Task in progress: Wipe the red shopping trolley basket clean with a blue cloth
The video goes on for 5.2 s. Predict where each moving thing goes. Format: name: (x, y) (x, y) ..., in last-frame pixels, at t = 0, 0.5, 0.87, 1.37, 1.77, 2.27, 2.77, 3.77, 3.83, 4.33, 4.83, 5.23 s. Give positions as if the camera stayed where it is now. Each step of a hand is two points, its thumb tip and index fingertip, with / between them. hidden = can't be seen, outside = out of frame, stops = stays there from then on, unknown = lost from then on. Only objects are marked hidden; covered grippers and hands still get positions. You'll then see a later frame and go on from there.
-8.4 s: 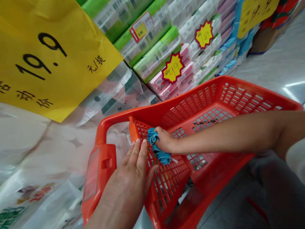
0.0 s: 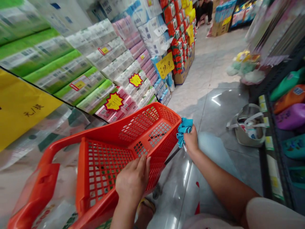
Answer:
red shopping trolley: (131, 146) (135, 151) (134, 157) (139, 165) (145, 164) (141, 157) (136, 155) (133, 160) (133, 161) (130, 176) stops
blue cloth: hidden (197, 133) (199, 142) (198, 154) (204, 143) (202, 162) (186, 192) (192, 169) (194, 167) (183, 183) (182, 194) (178, 192)
left hand: (148, 159)/(144, 156) (147, 169)/(145, 167) (139, 180)/(136, 182) (188, 165)/(182, 165) (193, 196)/(192, 193) (169, 196)/(169, 206) (175, 196)/(174, 198) (170, 215)/(166, 218) (169, 222)/(165, 224) (183, 204)/(173, 190) (173, 212)/(162, 201) (171, 212)/(154, 190)

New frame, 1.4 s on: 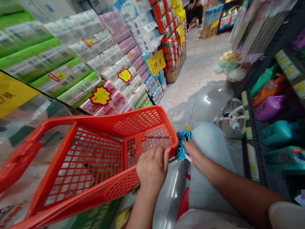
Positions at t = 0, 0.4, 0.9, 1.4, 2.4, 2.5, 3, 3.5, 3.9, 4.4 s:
red shopping trolley: (119, 153) (124, 150) (122, 145) (117, 144) (115, 150) (114, 151) (110, 164) (109, 164) (109, 164) (106, 163)
blue cloth: (183, 144) (186, 131) (185, 151) (170, 181) (176, 158) (177, 155) (165, 169) (165, 181) (162, 180) (149, 175)
left hand: (169, 151)/(164, 152) (170, 177)/(170, 175) (148, 180)/(148, 191) (155, 182)/(155, 184) (150, 200)/(147, 204) (148, 206)/(145, 209) (162, 187)/(155, 177) (153, 196)/(144, 188) (150, 197)/(136, 178) (138, 191)/(131, 177)
right hand: (180, 139)/(180, 137) (183, 129)/(183, 129) (182, 145)/(183, 146) (165, 170)/(167, 171) (174, 154)/(174, 150) (174, 154)/(173, 148) (163, 170)/(158, 166) (163, 182)/(159, 175) (159, 181)/(155, 173) (147, 176)/(139, 168)

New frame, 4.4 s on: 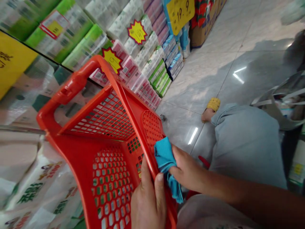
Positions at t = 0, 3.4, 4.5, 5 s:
red shopping trolley: (119, 143) (110, 154) (104, 184) (107, 172)
blue cloth: (167, 162) (123, 118) (153, 182) (119, 112)
left hand: (155, 177)/(146, 159) (152, 176)/(149, 158) (160, 221)/(148, 201) unknown
right hand: (164, 162)/(156, 153) (136, 126)/(120, 118) (161, 189)/(156, 187) (121, 113)/(127, 111)

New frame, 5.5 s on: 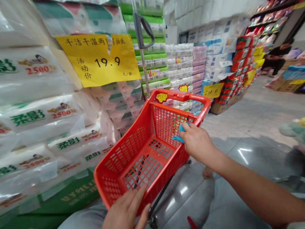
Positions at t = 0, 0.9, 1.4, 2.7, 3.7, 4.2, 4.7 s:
red shopping trolley: (150, 149) (171, 131) (171, 131) (168, 137) (167, 140) (167, 143) (164, 140)
blue cloth: (181, 132) (217, 138) (266, 151) hidden (206, 174) (198, 136) (197, 130)
left hand: (147, 210)/(148, 188) (187, 145)/(185, 141) (195, 156)/(190, 153) (193, 193)/(179, 187) (218, 226)/(188, 184) (207, 219)/(181, 182) (163, 170)/(155, 161)
right hand: (185, 137)/(184, 140) (228, 147)/(215, 140) (271, 151)/(242, 147) unknown

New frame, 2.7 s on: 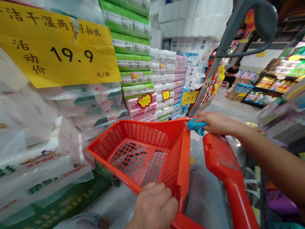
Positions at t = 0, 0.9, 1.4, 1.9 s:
red shopping trolley: (155, 156) (153, 159) (153, 162) (148, 155)
blue cloth: hidden (196, 195) (184, 150) (180, 140)
left hand: outside/(170, 217) outside/(178, 210) outside/(171, 209) (150, 196)/(139, 183)

